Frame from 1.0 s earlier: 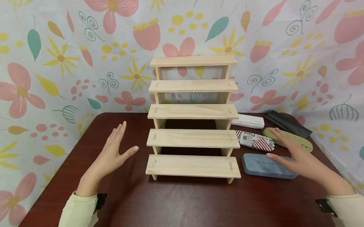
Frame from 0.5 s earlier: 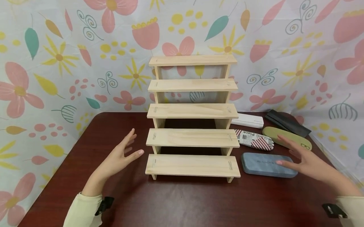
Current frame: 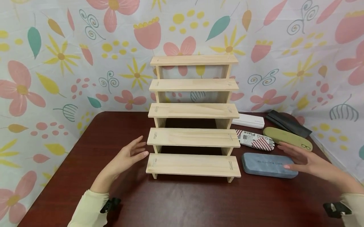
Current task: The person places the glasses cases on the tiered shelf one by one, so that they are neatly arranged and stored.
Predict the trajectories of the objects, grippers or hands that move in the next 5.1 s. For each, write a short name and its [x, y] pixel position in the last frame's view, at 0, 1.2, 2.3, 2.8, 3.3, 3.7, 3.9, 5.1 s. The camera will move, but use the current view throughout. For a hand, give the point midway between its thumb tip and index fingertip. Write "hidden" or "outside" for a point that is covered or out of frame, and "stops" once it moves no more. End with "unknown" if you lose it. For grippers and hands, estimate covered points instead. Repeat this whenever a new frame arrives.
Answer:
blue glasses case: [270, 165] [270, 166] [270, 162] [273, 158] [281, 137] [280, 111] [277, 99] [214, 51]
left hand: [151, 144] [157, 158] [157, 158] [157, 158] [158, 158] [158, 160] stops
right hand: [288, 154] [288, 163] [291, 158] [293, 155] [306, 136] [306, 113] [303, 101] [237, 50]

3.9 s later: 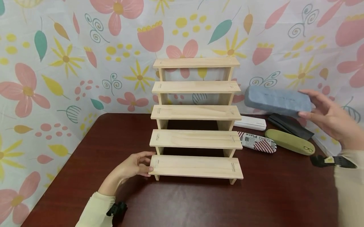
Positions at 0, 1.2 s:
blue glasses case: [279, 101] [217, 54]
right hand: [304, 103] [239, 53]

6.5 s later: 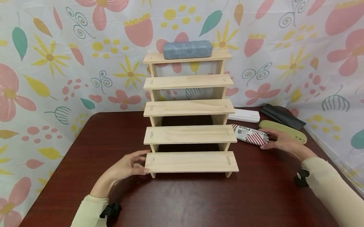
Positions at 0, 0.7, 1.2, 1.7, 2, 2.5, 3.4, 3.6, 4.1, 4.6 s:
newspaper-print glasses case with red stripes: [249, 135] [249, 132] [255, 125] [272, 107] [275, 95] [260, 79] [213, 71] [203, 73] [191, 75] [190, 75]
right hand: [265, 137] [266, 134] [274, 126] [293, 111] [299, 100] [286, 83] [235, 72] [225, 73] [213, 74] [211, 74]

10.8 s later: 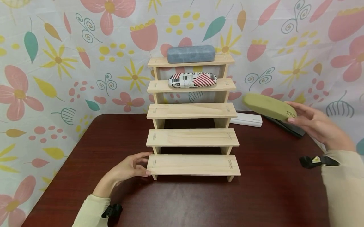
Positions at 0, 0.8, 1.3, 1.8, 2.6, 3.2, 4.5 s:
olive green glasses case: [270, 107] [233, 103] [204, 104] [192, 106] stops
right hand: [293, 111] [256, 104] [226, 102] [212, 104] [211, 103] [224, 102] [266, 114]

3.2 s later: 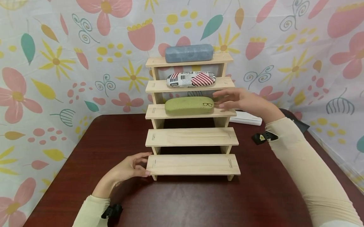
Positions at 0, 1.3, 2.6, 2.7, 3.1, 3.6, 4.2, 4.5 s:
white rectangular glasses case: [245, 118] [245, 118] [243, 116] [243, 116] [244, 115] [252, 112] [260, 115] [263, 116]
right hand: [222, 101] [265, 112] [261, 116] [260, 116] [262, 114] [271, 113] [282, 115] [285, 118]

